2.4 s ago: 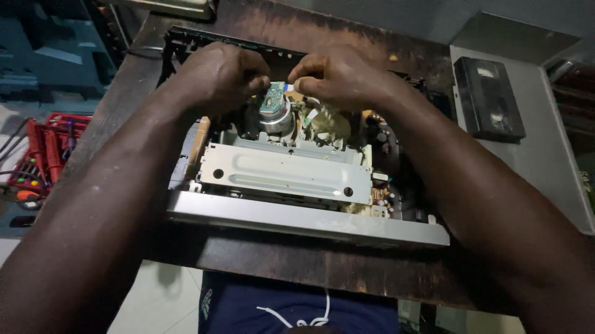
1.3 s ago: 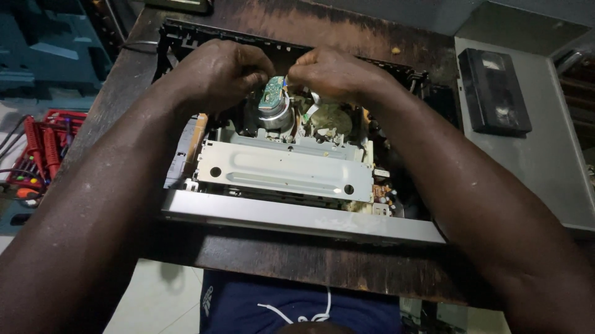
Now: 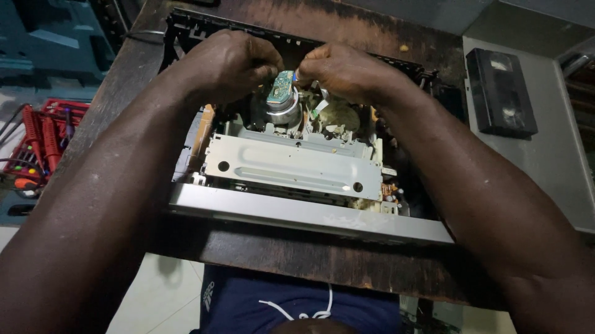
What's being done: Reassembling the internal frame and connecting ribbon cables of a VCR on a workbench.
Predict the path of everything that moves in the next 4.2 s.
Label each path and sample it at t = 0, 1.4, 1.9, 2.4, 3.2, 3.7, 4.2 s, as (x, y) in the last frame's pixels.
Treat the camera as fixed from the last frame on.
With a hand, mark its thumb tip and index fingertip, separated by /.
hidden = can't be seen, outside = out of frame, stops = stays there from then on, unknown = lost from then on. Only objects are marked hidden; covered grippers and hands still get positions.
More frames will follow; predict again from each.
white ribbon cable with blue tip: (297, 78) (301, 77) (296, 73) (317, 80) (322, 76) (299, 69) (298, 69)
left hand: (272, 70)/(279, 71) (271, 71)/(279, 73) (283, 78)/(286, 75) (288, 73)/(286, 75) (284, 60)/(288, 62) (285, 71)/(284, 71) (288, 77)/(288, 75)
right hand: (299, 74)/(302, 88) (304, 75)/(301, 84) (300, 72)/(297, 82) (309, 62)/(297, 72) (310, 60)/(302, 71) (307, 70)/(308, 83) (304, 73)/(306, 82)

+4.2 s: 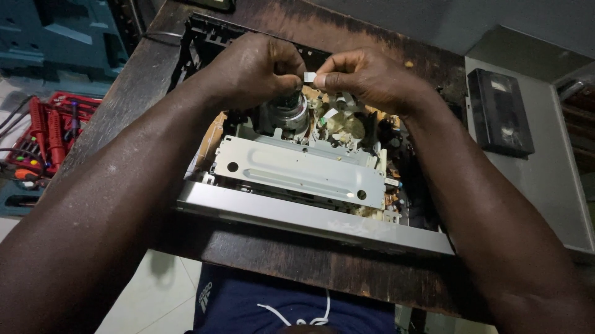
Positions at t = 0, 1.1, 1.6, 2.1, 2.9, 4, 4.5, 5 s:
white ribbon cable with blue tip: (311, 78) (313, 77) (315, 80) (311, 79) (311, 82) (313, 83) (324, 80) (324, 80)
left hand: (301, 84)/(302, 83) (304, 69)/(303, 83) (290, 53)/(284, 73) (308, 73)/(301, 86) (306, 77)/(303, 88) (287, 74)/(299, 83) stops
right hand: (317, 82)/(318, 90) (314, 94)/(317, 76) (325, 74)/(321, 87) (314, 74)/(312, 81) (318, 88)/(314, 76) (319, 85)/(312, 79) (316, 86)/(310, 79) (317, 87)/(307, 81)

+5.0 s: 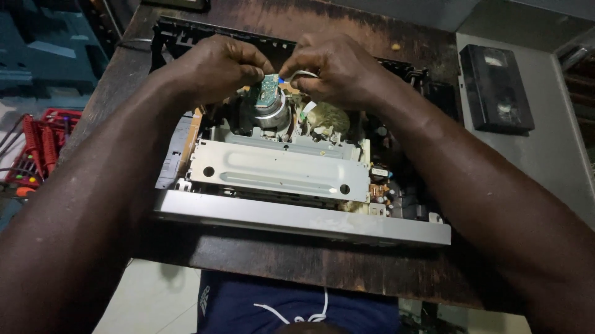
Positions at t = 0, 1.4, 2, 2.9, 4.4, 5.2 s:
white ribbon cable with blue tip: (299, 74) (284, 84) stops

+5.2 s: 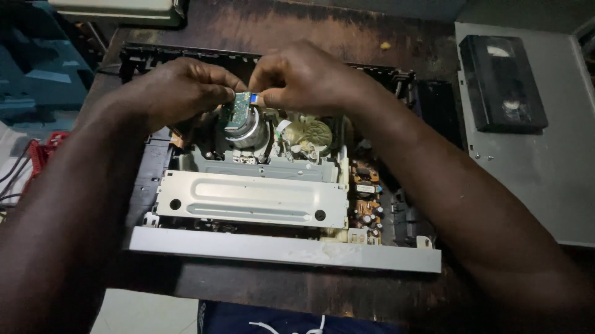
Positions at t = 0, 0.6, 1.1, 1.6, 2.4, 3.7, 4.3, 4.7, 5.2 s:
white ribbon cable with blue tip: (257, 98) (254, 97) (253, 97) (254, 97) (255, 96) (300, 93) stops
left hand: (234, 92)/(246, 104) (228, 91)/(245, 102) (229, 91)/(243, 103) (233, 93)/(245, 104) (232, 91)/(244, 103) (223, 133)/(233, 95) (228, 101)/(236, 96) (251, 100)/(257, 93) (261, 78)/(270, 84)
right hand: (259, 102)/(252, 92) (258, 96)/(249, 80) (258, 91)/(251, 80) (255, 95)/(254, 73) (258, 91)/(256, 73) (355, 112)/(352, 104) (367, 97)/(361, 92) (363, 108)/(356, 100) (380, 96)/(365, 86)

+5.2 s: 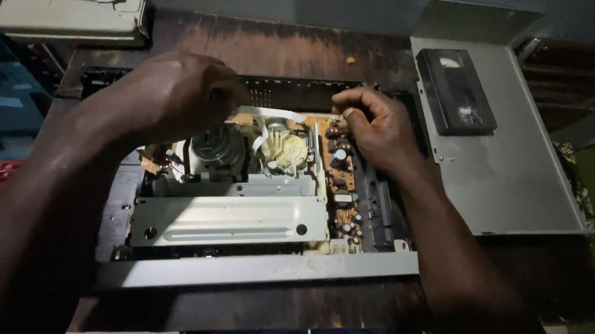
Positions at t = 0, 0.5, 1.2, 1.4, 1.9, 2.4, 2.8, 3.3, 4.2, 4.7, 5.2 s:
left hand: (232, 98)/(242, 103) (252, 102)/(259, 120) (251, 118)/(263, 106) (252, 117)/(262, 105) (251, 117)/(262, 104) (252, 119)/(262, 106) (246, 121)/(258, 108) (253, 118)/(261, 109) (262, 132)/(262, 100) stops
right hand: (348, 110)/(333, 101) (361, 97)/(351, 84) (358, 120)/(347, 104) (358, 118)/(348, 105) (354, 122)/(341, 104) (346, 127)/(333, 91) (345, 121)/(331, 95) (328, 134)/(312, 118) (316, 153)/(291, 132) (316, 154)/(288, 130) (314, 153)/(286, 128)

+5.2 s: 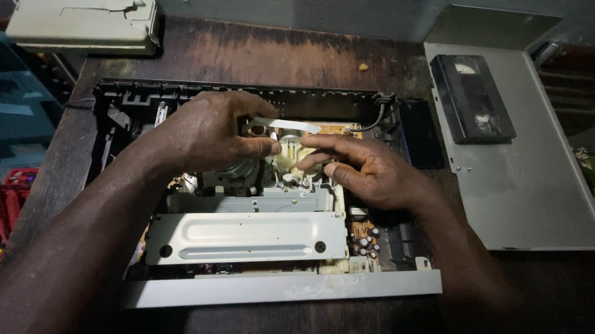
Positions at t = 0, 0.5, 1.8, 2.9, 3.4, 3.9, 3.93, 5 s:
open VCR with silver front: (264, 195) (264, 195) (264, 195) (264, 195) (264, 195) (264, 195) (264, 195) (261, 215)
left hand: (277, 144)/(275, 112) (277, 145)/(275, 112) (276, 144)/(274, 115) (267, 136)/(272, 123) (254, 128)/(260, 108) (250, 127)/(259, 107) (250, 127)/(259, 107) (237, 159)/(236, 159)
right hand: (330, 166)/(301, 140) (331, 165)/(301, 134) (332, 162)/(315, 115) (332, 157)/(317, 119) (336, 158)/(324, 116) (339, 155)/(328, 130) (338, 155)/(328, 131) (367, 185)/(363, 177)

